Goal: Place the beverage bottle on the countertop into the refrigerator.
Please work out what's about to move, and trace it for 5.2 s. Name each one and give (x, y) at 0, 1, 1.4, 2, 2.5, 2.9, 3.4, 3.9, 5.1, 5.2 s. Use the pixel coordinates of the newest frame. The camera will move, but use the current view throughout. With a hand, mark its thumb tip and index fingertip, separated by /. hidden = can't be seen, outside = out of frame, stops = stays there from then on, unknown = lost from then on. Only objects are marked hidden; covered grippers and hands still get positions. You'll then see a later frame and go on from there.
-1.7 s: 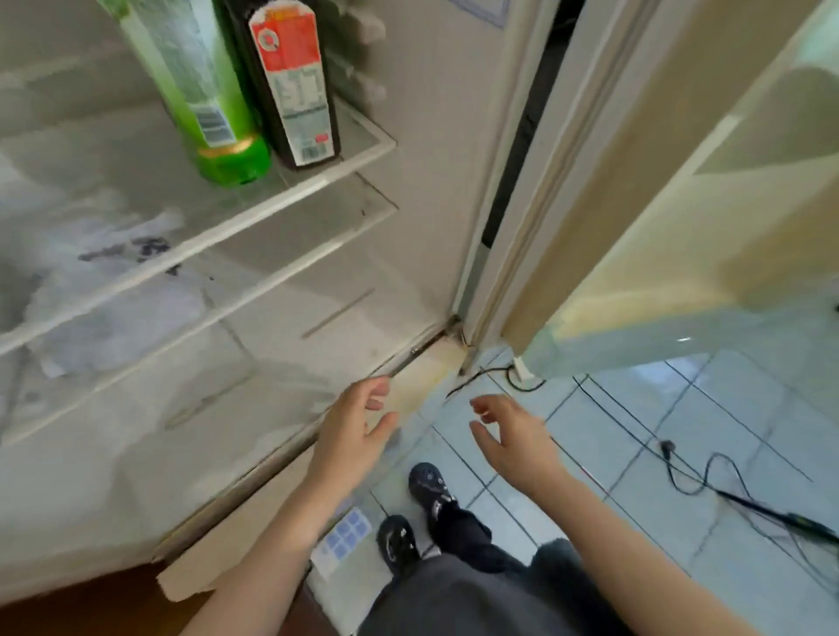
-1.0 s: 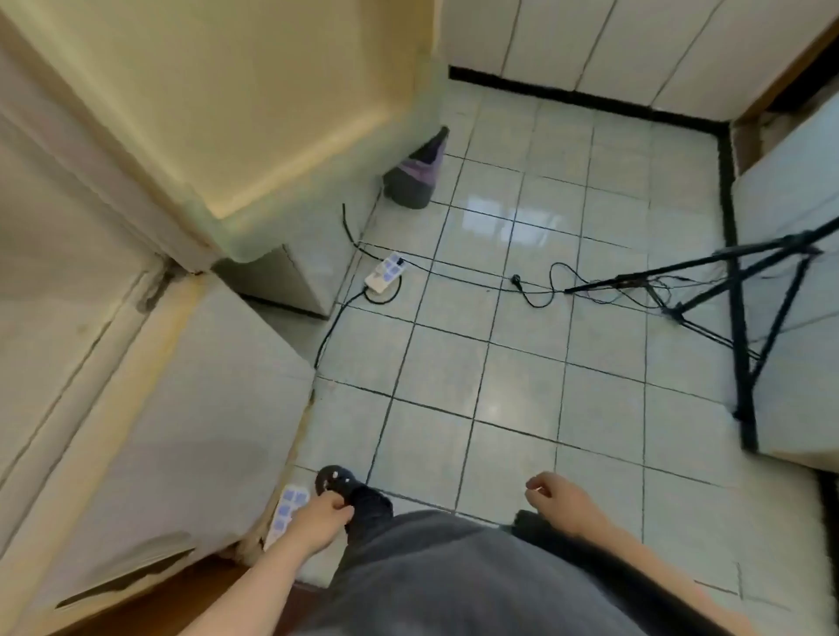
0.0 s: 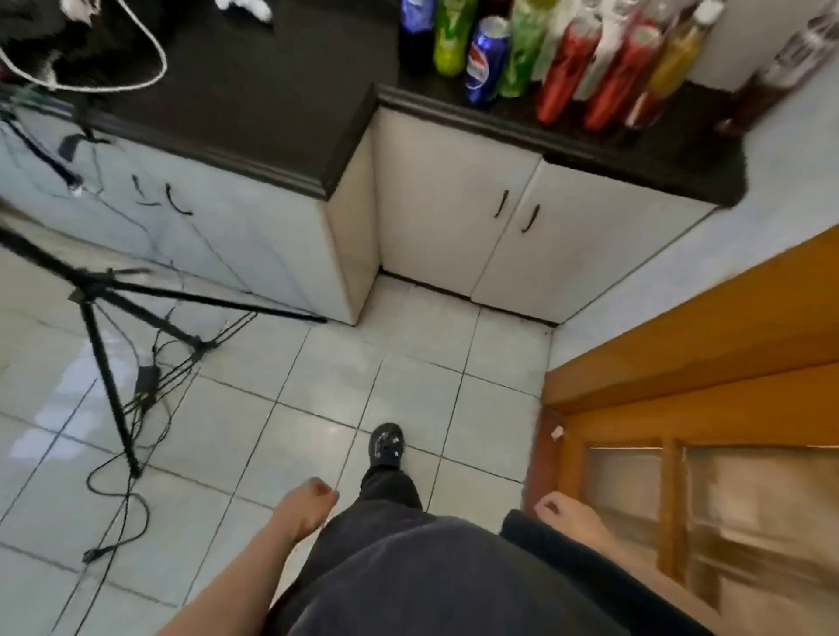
dark sauce bottle with green neck label: hidden (705, 3) (705, 3) outside outside outside outside (480, 240) hidden hidden
oolong tea bottle with white cap: (776, 76) (776, 76) (776, 76) (755, 75) (781, 48) outside outside (486, 165) hidden hidden
left hand: (336, 494)/(329, 508) (634, 98)/(646, 90) outside (715, 0)/outside outside outside outside (415, 193)/(385, 176) unknown
right hand: (534, 506)/(533, 509) (704, 144)/(707, 136) (802, 34)/(837, 18) (800, 17)/(816, 26) outside outside outside (480, 104)/(453, 109) unknown

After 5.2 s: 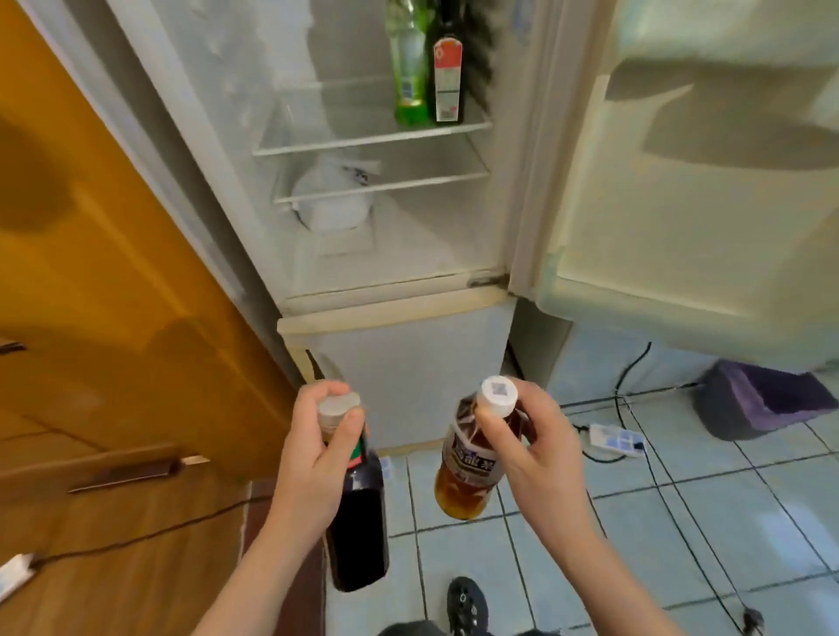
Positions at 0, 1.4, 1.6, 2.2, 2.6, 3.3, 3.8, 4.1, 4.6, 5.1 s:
dark sauce bottle with green neck label: (354, 501) (299, 18) (303, 24) (313, 56) (313, 64) (290, 34) (302, 54) hidden hidden hidden
oolong tea bottle with white cap: (473, 452) (337, 7) (342, 30) (353, 45) (345, 35) (324, 22) (331, 52) hidden hidden hidden
left hand: (363, 409)/(357, 387) outside outside (325, 69)/(295, 28) (324, 100)/(291, 70) (302, 84)/(281, 64) (382, 219)/(389, 215) (454, 370)/(456, 375) (437, 576)/(429, 577) outside
right hand: (479, 409)/(479, 390) outside outside (351, 104)/(374, 49) (347, 92)/(369, 45) (334, 89)/(352, 59) (439, 224)/(431, 216) (500, 407)/(503, 405) outside outside

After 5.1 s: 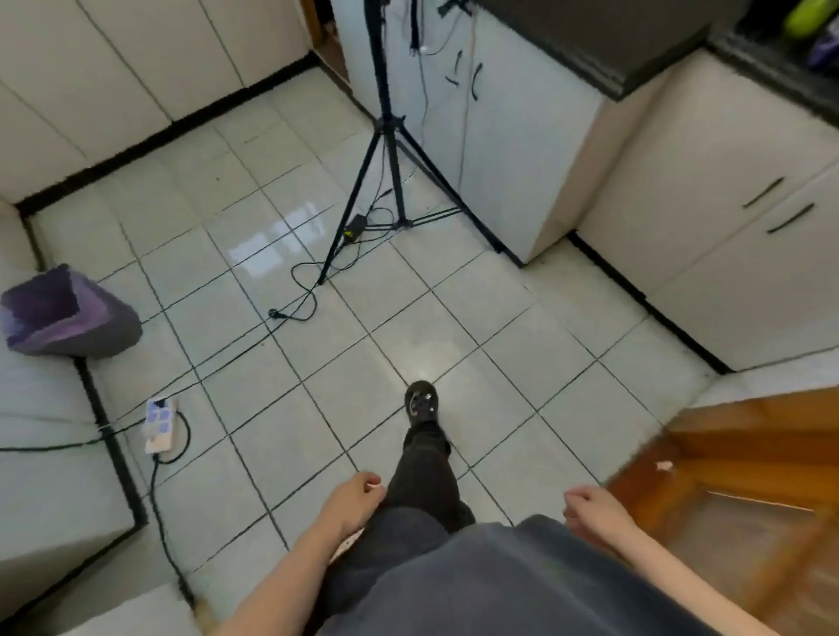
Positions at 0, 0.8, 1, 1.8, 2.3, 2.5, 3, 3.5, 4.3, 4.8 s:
Pepsi bottle with blue cap: hidden outside outside outside outside outside outside outside (596, 236) (375, 606)
green tea bottle with green cap and white-green label: hidden outside outside outside outside outside outside outside (636, 144) (354, 424)
left hand: (384, 488)/(380, 483) (573, 235)/(565, 239) (591, 240)/(579, 247) outside outside outside outside outside (574, 155)/(580, 159) outside
right hand: (571, 505)/(563, 522) (670, 360)/(662, 361) (703, 338)/(698, 340) outside outside outside outside outside (644, 69)/(625, 78) (289, 403)/(282, 409)

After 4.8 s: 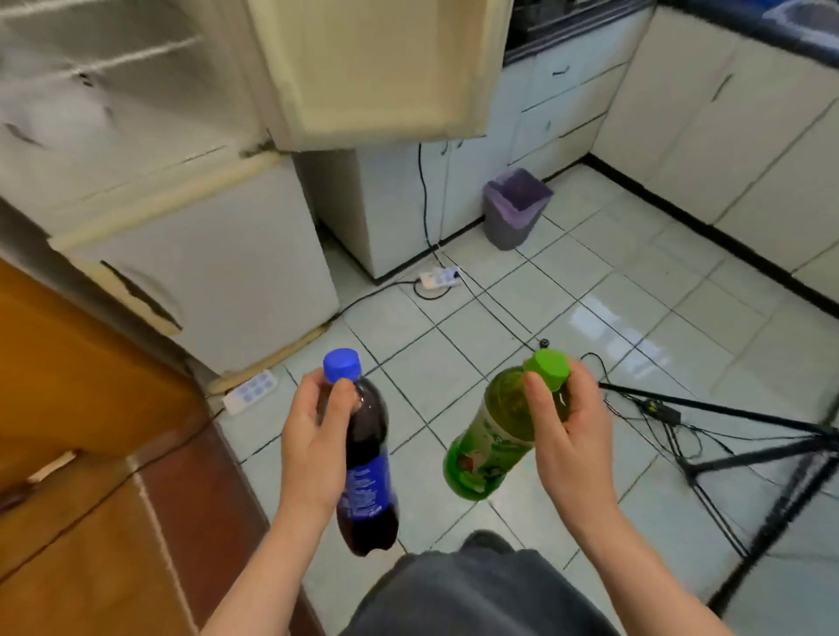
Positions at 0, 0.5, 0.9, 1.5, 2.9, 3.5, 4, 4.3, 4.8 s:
Pepsi bottle with blue cap: (363, 459) (144, 276) (35, 159) outside outside outside outside outside hidden
green tea bottle with green cap and white-green label: (499, 429) (255, 242) (128, 122) outside outside outside outside outside hidden
left hand: (344, 387)/(352, 375) (94, 240)/(115, 245) outside/(10, 140) outside outside outside outside (184, 179)/(188, 169) (264, 311)/(267, 315)
right hand: (531, 376)/(518, 371) (233, 193)/(236, 199) (101, 82)/(97, 78) outside outside outside outside (226, 161)/(223, 158) (334, 385)/(343, 394)

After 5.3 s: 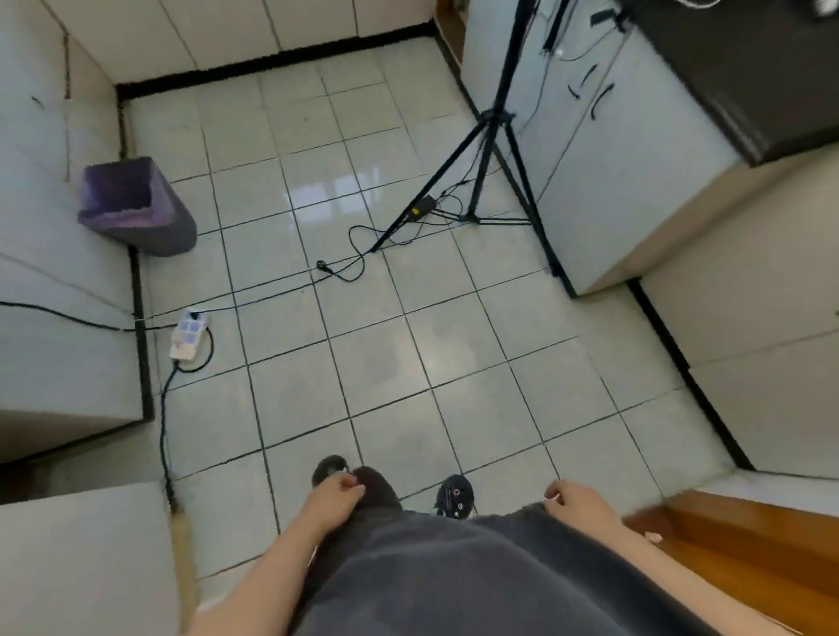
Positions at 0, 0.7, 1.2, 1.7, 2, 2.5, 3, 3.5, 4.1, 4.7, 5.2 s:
lime-green drink bottle with lime cap: hidden outside outside outside outside outside outside outside (813, 190) (520, 469) outside
cola bottle with yellow cap and red label: hidden outside outside outside outside outside outside outside outside (560, 313) (253, 538)
left hand: (362, 488)/(358, 486) (595, 292)/(579, 295) (735, 241)/(717, 247) outside outside outside outside outside outside (520, 470)/(506, 465) outside
right hand: (544, 498)/(544, 497) (740, 459)/(728, 463) (834, 352)/(819, 356) outside outside outside outside outside outside (603, 258)/(573, 271) (152, 608)/(160, 598)

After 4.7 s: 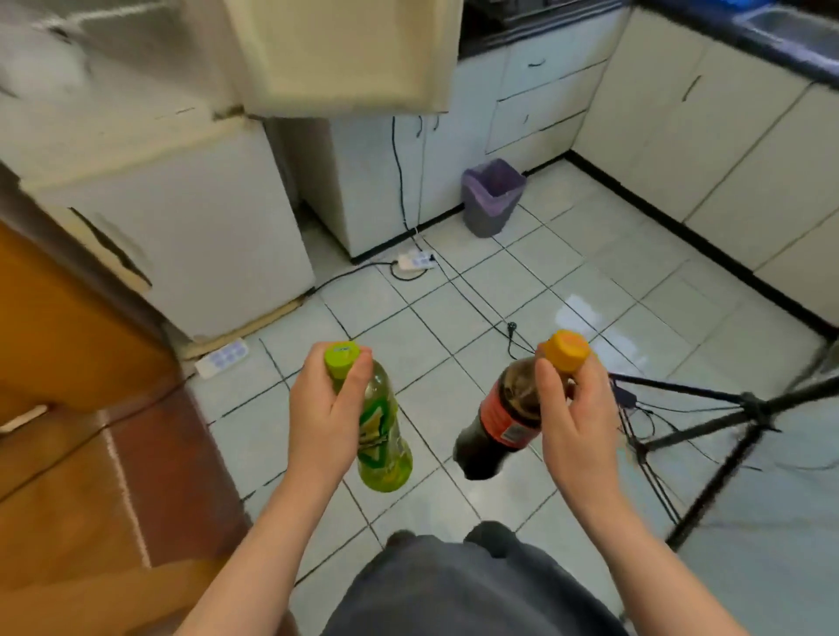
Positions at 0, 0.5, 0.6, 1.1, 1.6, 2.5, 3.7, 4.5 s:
lime-green drink bottle with lime cap: (372, 422) (202, 371) (177, 328) (121, 218) outside outside hidden hidden
cola bottle with yellow cap and red label: (511, 413) (293, 290) (260, 254) (194, 168) outside outside outside hidden
left hand: (365, 349)/(368, 359) (133, 305)/(142, 313) (108, 261)/(119, 270) (51, 147)/(62, 153) outside outside (183, 164)/(184, 161) (294, 351)/(289, 357)
right hand: (543, 360)/(531, 364) (257, 230)/(261, 235) (220, 188)/(227, 198) (134, 87)/(142, 101) outside outside (239, 176)/(247, 187) (357, 479)/(355, 487)

